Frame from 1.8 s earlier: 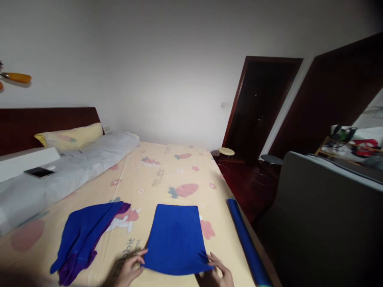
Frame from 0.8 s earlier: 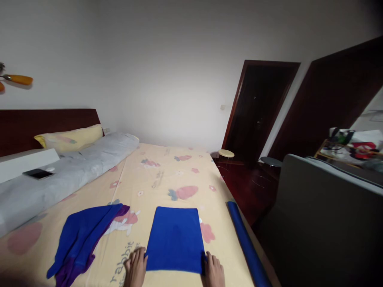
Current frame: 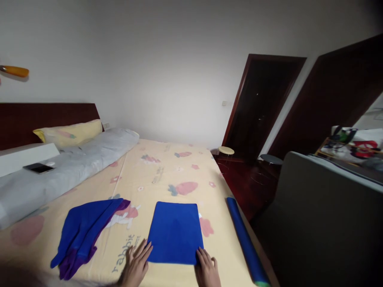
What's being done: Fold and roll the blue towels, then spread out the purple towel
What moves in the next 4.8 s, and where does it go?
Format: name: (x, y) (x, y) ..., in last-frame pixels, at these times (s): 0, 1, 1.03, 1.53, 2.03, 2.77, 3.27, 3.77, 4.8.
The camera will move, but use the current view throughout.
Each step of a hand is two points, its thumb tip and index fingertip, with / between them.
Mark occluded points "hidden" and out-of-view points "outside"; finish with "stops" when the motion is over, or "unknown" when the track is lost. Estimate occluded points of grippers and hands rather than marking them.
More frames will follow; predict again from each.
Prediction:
blue towel: (176, 234) (176, 239) (176, 239) (175, 241) (175, 238) (175, 245) (175, 244) (174, 253) (173, 246)
left hand: (142, 262)/(154, 246) (155, 269)/(163, 251) (152, 269)/(160, 250) (146, 250)/(152, 246) (168, 261)/(177, 245) unknown
right hand: (199, 264)/(195, 251) (187, 273)/(184, 255) (190, 273)/(187, 256) (202, 255)/(197, 250) (180, 268)/(175, 247) (203, 249)/(198, 242) (187, 259)/(181, 242) (196, 249)/(193, 246) (198, 254)/(191, 241)

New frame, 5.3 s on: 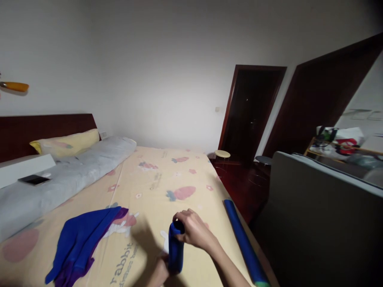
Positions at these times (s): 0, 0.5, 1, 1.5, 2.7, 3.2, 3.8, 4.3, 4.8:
blue towel: (176, 250) (184, 257) (220, 250) (237, 219) (237, 239) stops
blue towel: (81, 234) (81, 234) (81, 234) (81, 234) (85, 233) (87, 231) (161, 239) (175, 243) (186, 246)
right hand: (179, 234)/(176, 223) (189, 243)/(187, 234) (229, 225)/(224, 218) (242, 216)/(236, 208) unknown

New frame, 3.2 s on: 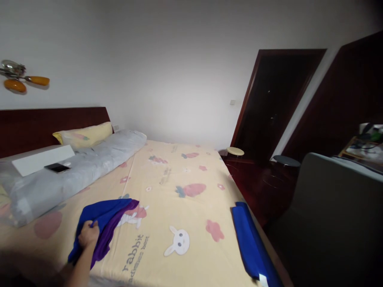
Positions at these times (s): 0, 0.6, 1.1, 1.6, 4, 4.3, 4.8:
blue towel: (101, 220) (170, 237) (184, 241) (196, 246) (179, 239) stops
left hand: (95, 220)/(95, 220) (187, 253)/(185, 254) (159, 245)/(160, 246) (184, 248)/(183, 253) (119, 234)/(116, 238) (112, 242)/(108, 248) (132, 219)/(133, 214)

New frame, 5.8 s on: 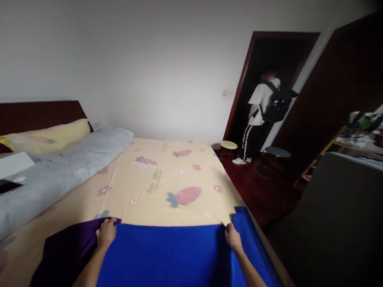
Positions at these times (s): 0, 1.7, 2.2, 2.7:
blue towel: (169, 257) (170, 266) (166, 266) hidden
left hand: (115, 224)/(118, 220) (95, 285)/(99, 266) outside/(154, 269) unknown

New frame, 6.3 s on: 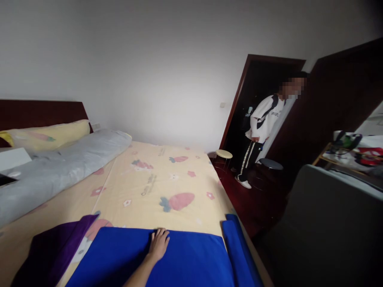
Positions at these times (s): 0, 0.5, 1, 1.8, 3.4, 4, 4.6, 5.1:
blue towel: (160, 261) (159, 258) (159, 268) (158, 258) (162, 280) (165, 256) (165, 248) (167, 247)
left hand: (167, 237)/(170, 233) (165, 232)/(166, 227) (151, 199)/(150, 202) (124, 204)/(128, 196) outside (144, 239)/(147, 236) (143, 235)/(150, 231) (144, 231)/(150, 226)

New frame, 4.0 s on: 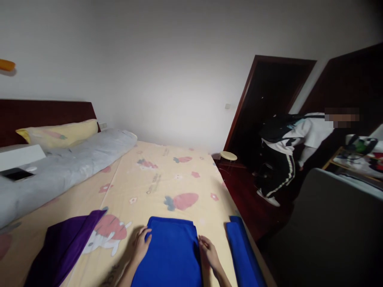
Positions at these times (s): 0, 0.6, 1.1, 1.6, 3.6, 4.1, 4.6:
blue towel: (171, 252) (170, 245) (171, 243) (171, 240) (168, 272) stops
left hand: (149, 235)/(152, 233) (148, 231)/(154, 228) (149, 228)/(155, 224) (152, 228)/(153, 216) unknown
right hand: (200, 241)/(197, 239) (196, 235)/(193, 233) (197, 232)/(194, 228) (194, 234)/(193, 221) unknown

